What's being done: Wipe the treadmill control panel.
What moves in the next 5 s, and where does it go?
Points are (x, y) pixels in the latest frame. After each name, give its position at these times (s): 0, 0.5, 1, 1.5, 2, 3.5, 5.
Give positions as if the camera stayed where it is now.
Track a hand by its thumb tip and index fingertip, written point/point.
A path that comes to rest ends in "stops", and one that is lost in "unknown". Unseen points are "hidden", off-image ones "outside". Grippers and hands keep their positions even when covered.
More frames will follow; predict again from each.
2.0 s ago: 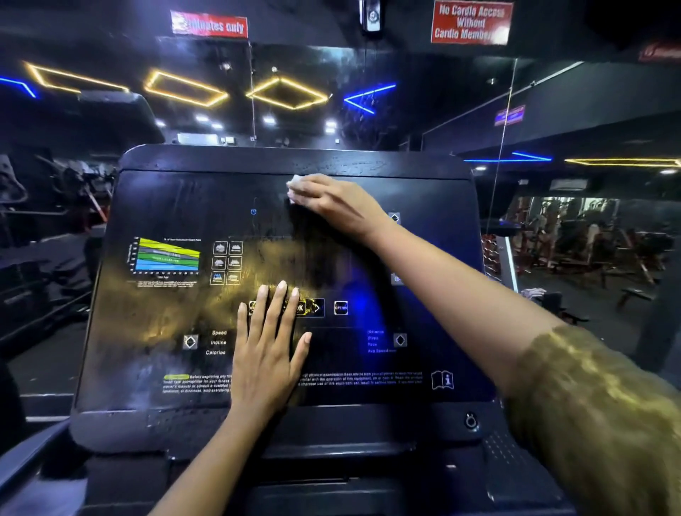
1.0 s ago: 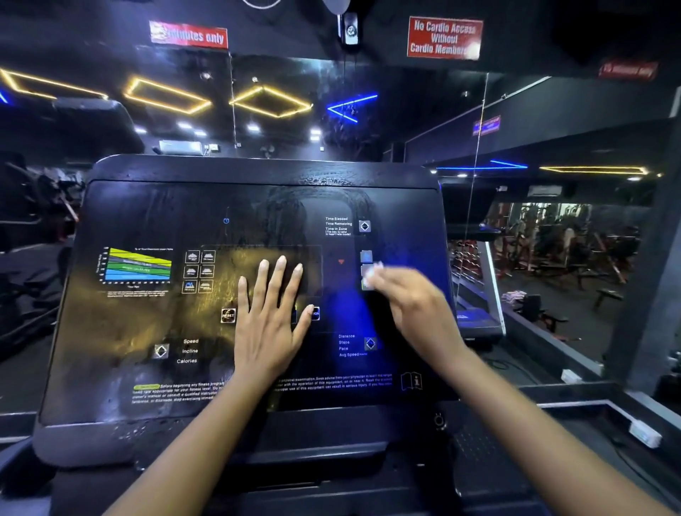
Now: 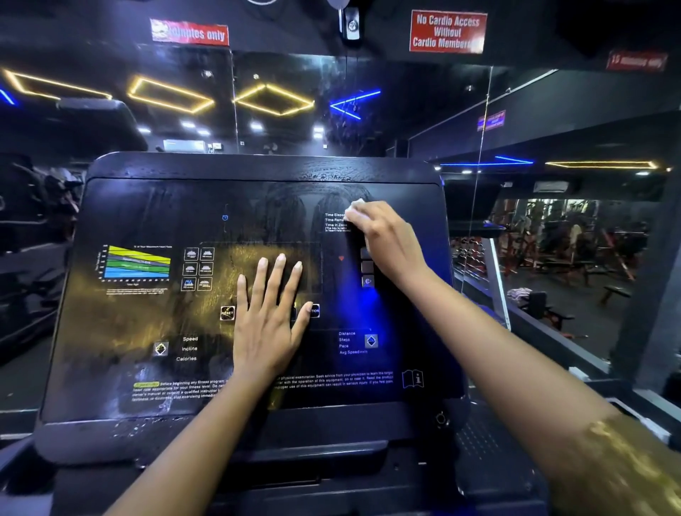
small white wipe: (354, 207) (362, 370) (342, 352) (404, 229) (425, 191) (433, 316) (411, 344)
left hand: (307, 298)/(292, 265) (305, 301)/(292, 263) (307, 299)/(293, 266) (352, 282)/(340, 247) (362, 285)/(348, 253) (363, 285)/(349, 253) (357, 299)/(347, 262)
right hand: (361, 225)/(350, 219) (376, 387)/(358, 377) (356, 382)/(336, 366) (418, 244)/(399, 233) (444, 214)/(422, 199) (452, 329)/(430, 316) (427, 354)/(404, 338)

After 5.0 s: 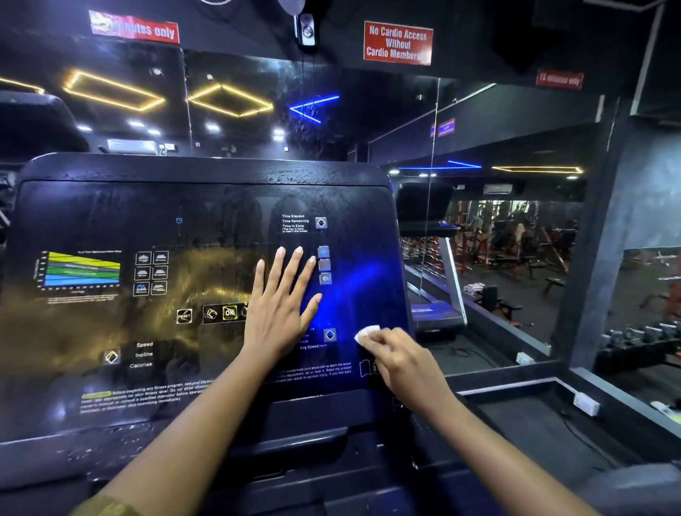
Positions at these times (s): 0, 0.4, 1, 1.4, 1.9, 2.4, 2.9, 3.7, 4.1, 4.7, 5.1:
small white wipe: (366, 335) (337, 246) (373, 327) (403, 375) (361, 397) (316, 411) (316, 418) (229, 364) (255, 245) (222, 253) (162, 366)
left hand: (315, 296)/(305, 262) (297, 351)/(287, 313) (291, 370)/(284, 324) (291, 369)/(283, 325) (291, 372)/(284, 326) (292, 373)/(285, 327) (278, 379)/(276, 334) (157, 383)/(159, 343) (155, 385)/(159, 344) (101, 386)/(101, 343) (77, 391)/(76, 346)
right hand: (381, 344)/(360, 330) (343, 268)/(330, 261) (391, 339)/(372, 331) (409, 401)/(396, 379) (374, 418)/(354, 396) (341, 425)/(323, 405) (321, 445)/(307, 422) (243, 383)/(225, 368) (264, 261)/(254, 247) (232, 263)/(225, 252) (170, 383)/(158, 369)

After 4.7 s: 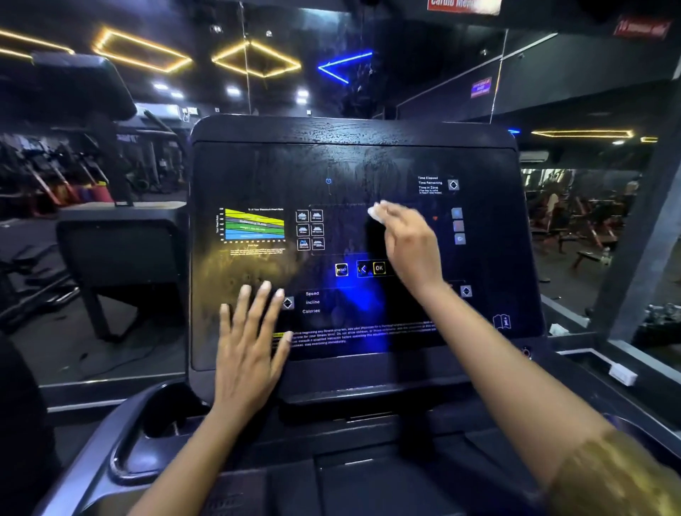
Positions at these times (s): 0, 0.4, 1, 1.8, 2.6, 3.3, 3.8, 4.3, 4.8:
small white wipe: (377, 212) (330, 312) (298, 240) (247, 298) (272, 343) (353, 388) (429, 381) outside outside
left hand: (288, 326)/(275, 290) (269, 329)/(254, 293) (268, 331)/(253, 294) (243, 369)/(229, 326) (244, 370)/(230, 328) (318, 420)/(320, 387) (342, 461)/(342, 404) outside outside
right hand: (391, 222)/(376, 212) (341, 327)/(324, 315) (308, 252)/(293, 245) (259, 311)/(244, 303) (286, 361)/(267, 350) (378, 400)/(359, 390) (452, 394)/(428, 375) outside outside

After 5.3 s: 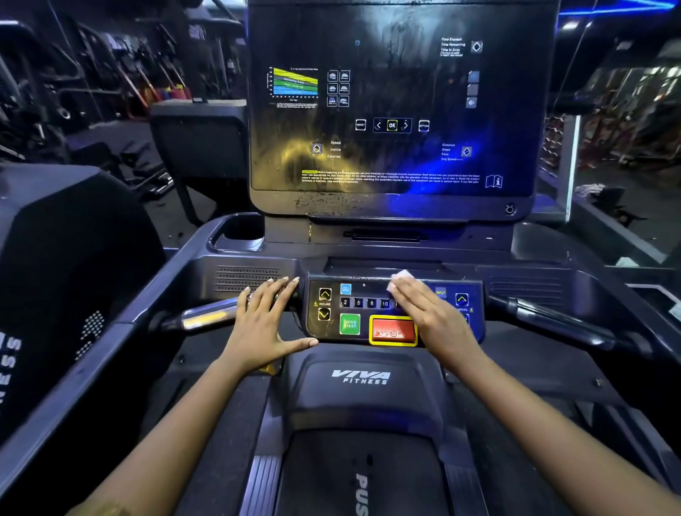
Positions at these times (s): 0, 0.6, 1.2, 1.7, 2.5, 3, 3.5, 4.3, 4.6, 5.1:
small white wipe: (400, 279) (478, 315) (473, 310) (414, 300) (372, 288) (364, 301) (409, 317) (409, 346) (357, 344) (391, 330)
left hand: (317, 335)/(294, 282) (316, 334)/(293, 284) (314, 331)/(294, 286) (313, 329)/(293, 286) (312, 330)/(294, 286) (310, 330)/(293, 287) (337, 351)/(333, 279) (348, 339)/(338, 278) (348, 333)/(339, 280) (348, 341)/(339, 282)
right hand: (425, 306)/(401, 283) (483, 364)/(473, 320) (470, 341)/(471, 311) (419, 326)/(413, 300) (376, 313)/(372, 288) (369, 331)/(355, 304) (410, 346)/(406, 318) (397, 362)/(410, 338) (349, 364)/(356, 334) (378, 380)/(379, 337)

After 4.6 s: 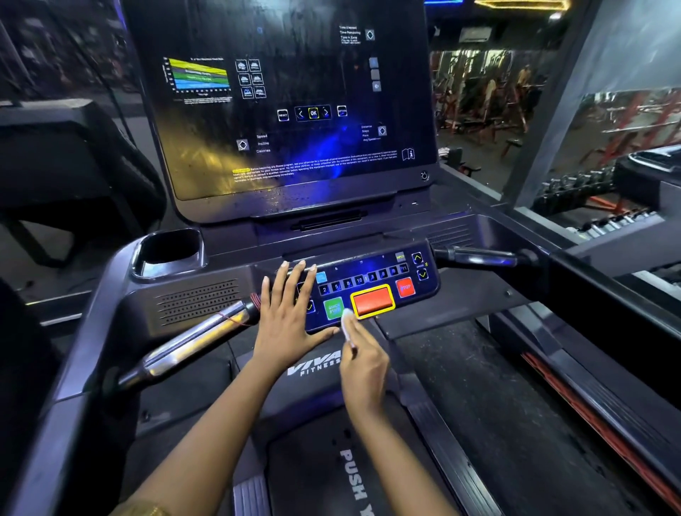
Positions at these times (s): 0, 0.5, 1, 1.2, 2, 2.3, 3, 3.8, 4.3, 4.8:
small white wipe: (348, 323) (369, 302) (344, 238) (310, 250) (357, 245) (376, 242) (329, 250) (319, 262) (345, 248) (371, 245)
left hand: (340, 316)/(309, 271) (340, 324)/(310, 273) (314, 276)/(285, 246) (311, 271)/(285, 252) (328, 257)/(304, 247) (324, 257)/(301, 249) (320, 257)/(300, 247) (322, 255)/(299, 246) (323, 256)/(303, 246) (315, 255)/(293, 247)
right hand: (346, 344)/(345, 315) (371, 349)/(362, 311) (363, 245)/(338, 235) (324, 244)/(306, 248) (375, 241)/(357, 245) (380, 238)/(367, 245) (336, 248)/(322, 252) (344, 252)/(325, 259) (366, 241)/(343, 247) (382, 232)/(362, 239)

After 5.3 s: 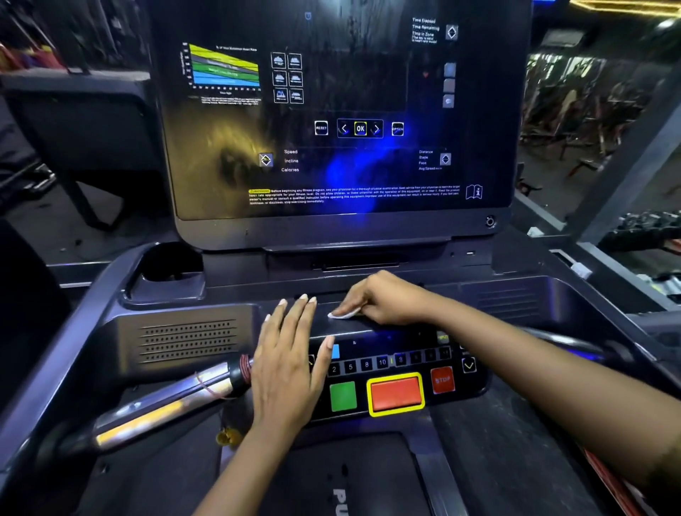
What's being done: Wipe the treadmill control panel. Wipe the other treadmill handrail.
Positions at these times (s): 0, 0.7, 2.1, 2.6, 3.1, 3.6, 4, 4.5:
small white wipe: (342, 315) (356, 276) (428, 259) (475, 377) outside hidden hidden hidden
left hand: (327, 330)/(308, 299) (326, 332)/(310, 303) (328, 333)/(316, 306) (370, 398)/(371, 334) outside unknown
right hand: (362, 307)/(335, 313) (381, 282)/(364, 279) (453, 280)/(423, 263) (499, 396)/(478, 365) outside unknown

